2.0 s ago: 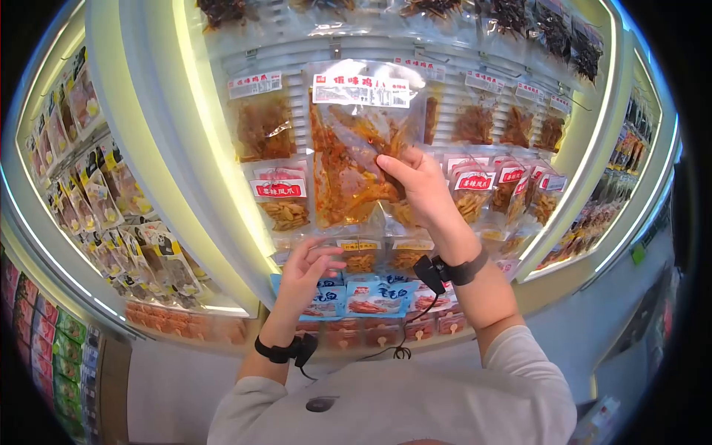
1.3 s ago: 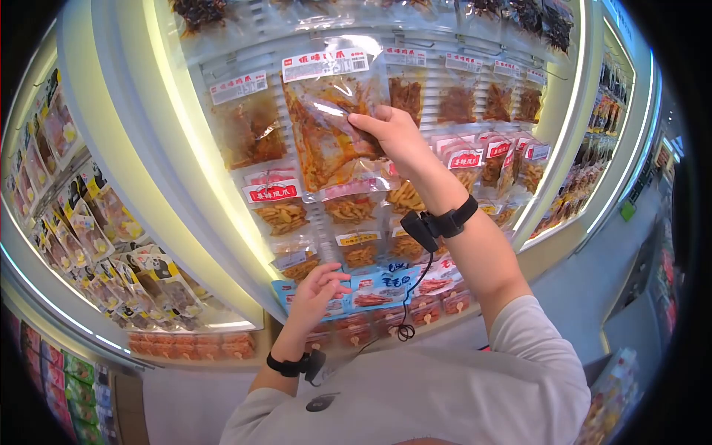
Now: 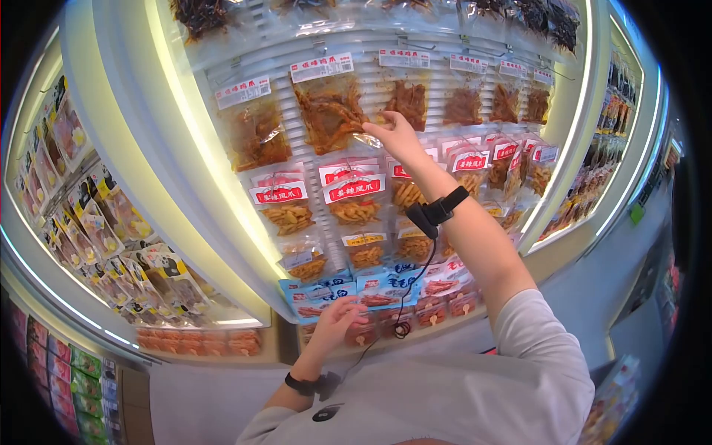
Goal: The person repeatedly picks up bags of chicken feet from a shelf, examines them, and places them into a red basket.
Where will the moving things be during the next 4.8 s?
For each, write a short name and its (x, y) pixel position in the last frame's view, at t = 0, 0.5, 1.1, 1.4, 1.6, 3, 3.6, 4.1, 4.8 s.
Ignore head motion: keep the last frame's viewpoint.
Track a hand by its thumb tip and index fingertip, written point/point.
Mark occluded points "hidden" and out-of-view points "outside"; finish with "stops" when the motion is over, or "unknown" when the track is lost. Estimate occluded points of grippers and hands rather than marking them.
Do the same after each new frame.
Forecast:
clear bag of dark chicken feet with white label: (405, 93) (405, 93) (405, 93) (405, 93) (405, 93) (392, 94) (388, 96) (384, 97) (372, 85)
left hand: (354, 311)/(358, 298) (421, 330)/(421, 332) (436, 367)/(427, 369) (439, 344)/(431, 343) (450, 284)/(439, 280) (406, 118)/(372, 99) (410, 126)/(375, 105) (419, 134)/(388, 111) (466, 319)/(462, 323)
right hand: (367, 126)/(382, 117) (524, 259)/(517, 262) (501, 385)/(495, 390) (492, 376)/(489, 380) (486, 343)/(484, 344) (423, 106)/(421, 102) (422, 103)/(423, 103) (436, 112)/(440, 103) (539, 328)/(533, 328)

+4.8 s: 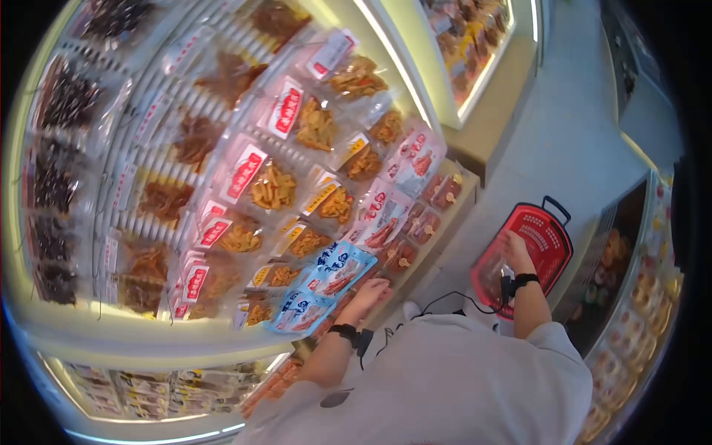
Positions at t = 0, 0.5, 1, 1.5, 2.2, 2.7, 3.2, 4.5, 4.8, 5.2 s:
clear bag of chicken feet with white label: hidden (512, 270) (512, 269) (465, 243) (306, 269) (245, 270) (153, 260) (152, 199) stops
left hand: (386, 287)/(389, 288) (457, 313)/(454, 313) (437, 312)/(434, 316) (423, 243)/(444, 245) (365, 361)/(344, 328) (295, 335)/(278, 327) (179, 295)/(180, 277) (257, 302)/(259, 286) (300, 305)/(308, 297) (336, 306)/(342, 307)
right hand: (504, 226)/(498, 228) (520, 282)/(519, 282) (506, 286)/(504, 286) (492, 258)/(484, 256) (329, 253)/(268, 245) unknown

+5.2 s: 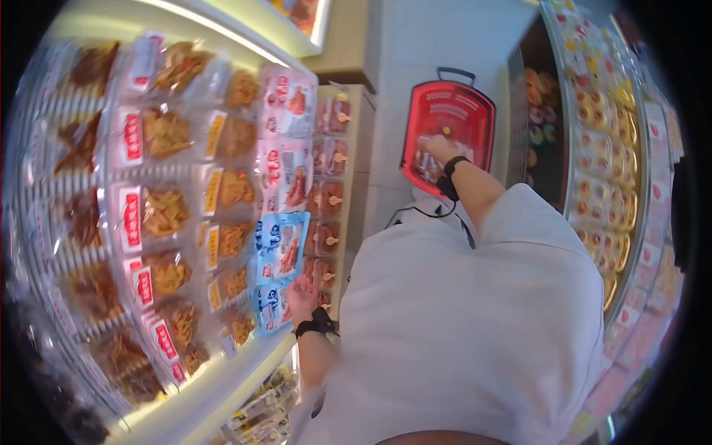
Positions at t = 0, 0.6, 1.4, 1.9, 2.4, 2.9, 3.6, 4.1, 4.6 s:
clear bag of chicken feet with white label: hidden (440, 151) (412, 158) (218, 251) (210, 159) (191, 128) (93, 270) (68, 242) (68, 227)
left hand: (293, 280)/(298, 276) (389, 235)/(391, 238) (358, 210)/(366, 207) (261, 303)/(248, 282) (350, 255)/(307, 228) (340, 219)/(295, 187) (158, 308)/(141, 295) (206, 308)/(184, 291) (218, 319)/(196, 301)
right hand: (424, 149)/(424, 146) (456, 155)/(456, 148) (436, 160)/(429, 160) (269, 231)/(240, 203) unknown

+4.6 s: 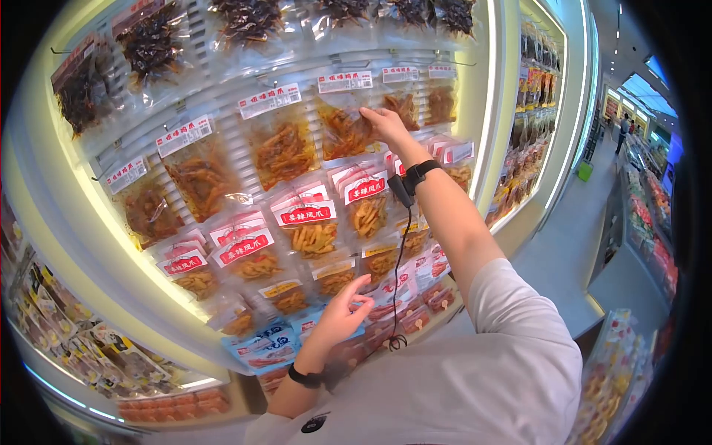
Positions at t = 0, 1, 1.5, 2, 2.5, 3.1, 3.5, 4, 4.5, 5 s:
clear bag of chicken feet with white label: hidden hidden (473, 374) (497, 366) (435, 350) (448, 312) (492, 239) (500, 124) (468, 111) (468, 106)
left hand: (372, 305)/(368, 279) (405, 368)/(400, 372) (429, 392)/(423, 393) (450, 378)/(444, 382) (456, 343)/(464, 354) (438, 309)/(467, 307) (456, 245)/(431, 233) (458, 255)/(437, 239) (443, 302)/(427, 291) (423, 321)/(406, 311)
right hand: (364, 109)/(364, 117) (478, 389)/(474, 394) (473, 370)/(475, 367) (489, 372)/(487, 374) (403, 406)/(401, 404) (445, 380)/(442, 367) (484, 271)/(478, 240) (476, 102)/(472, 107) (449, 91)/(447, 98) (451, 88)/(447, 93)

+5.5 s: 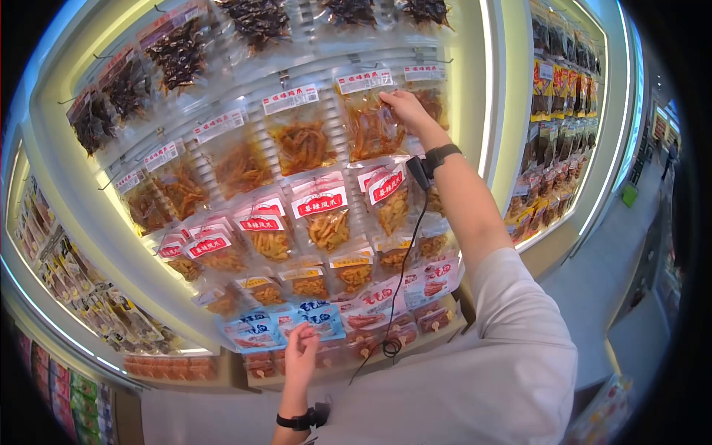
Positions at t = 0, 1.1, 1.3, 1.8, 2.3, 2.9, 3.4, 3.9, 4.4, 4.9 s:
clear bag of chicken feet with white label: hidden hidden (473, 394) (462, 400) (464, 399) (454, 388) (407, 332) (416, 275) (453, 259) (469, 113)
left hand: (316, 339)/(307, 325) (376, 372)/(373, 373) (388, 395)/(384, 396) (380, 408)/(376, 409) (384, 408)/(380, 409) (415, 376)/(423, 355) (379, 357)/(384, 348) (397, 314)/(402, 306) (432, 297)/(430, 281) (384, 321)/(378, 304)
right hand: (382, 94)/(381, 103) (458, 395)/(456, 398) (456, 419)/(455, 419) (466, 412)/(469, 416) (464, 410)/(466, 417) (461, 400)/(462, 386) (477, 336)/(444, 326) (449, 341)/(443, 312) (452, 303)/(459, 286) (493, 161)/(487, 138)

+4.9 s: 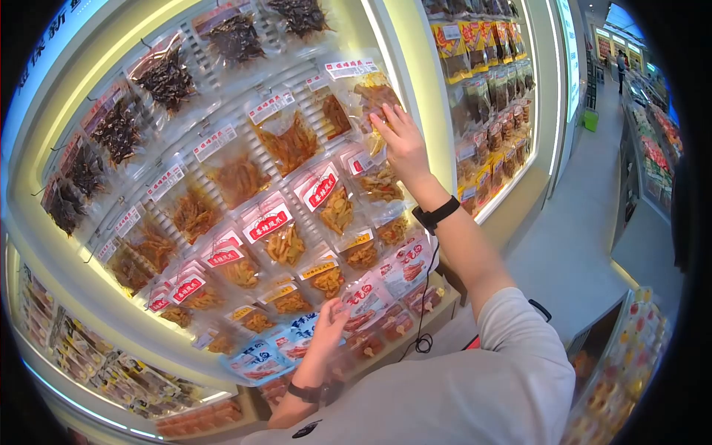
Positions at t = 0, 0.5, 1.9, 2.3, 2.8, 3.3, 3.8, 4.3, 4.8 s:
clear bag of chicken feet with white label: hidden hidden (485, 365) (485, 365) (481, 363) (459, 348) (214, 354) (150, 348) (155, 337)
left hand: (347, 311)/(341, 298) (348, 324)/(340, 315) (362, 361)/(357, 363) (372, 377)/(367, 381) (386, 384)/(383, 387) (376, 367)/(389, 381) (212, 367)/(215, 348) (186, 409)/(163, 371) (212, 403)/(186, 377)
right hand: (393, 135)/(375, 116) (389, 120)/(371, 104) (484, 336)/(484, 339) (496, 377)/(502, 378) (481, 363)/(482, 362) (467, 349)/(464, 351) (257, 376)/(249, 380) (165, 351)/(163, 328) (168, 325)/(150, 317)

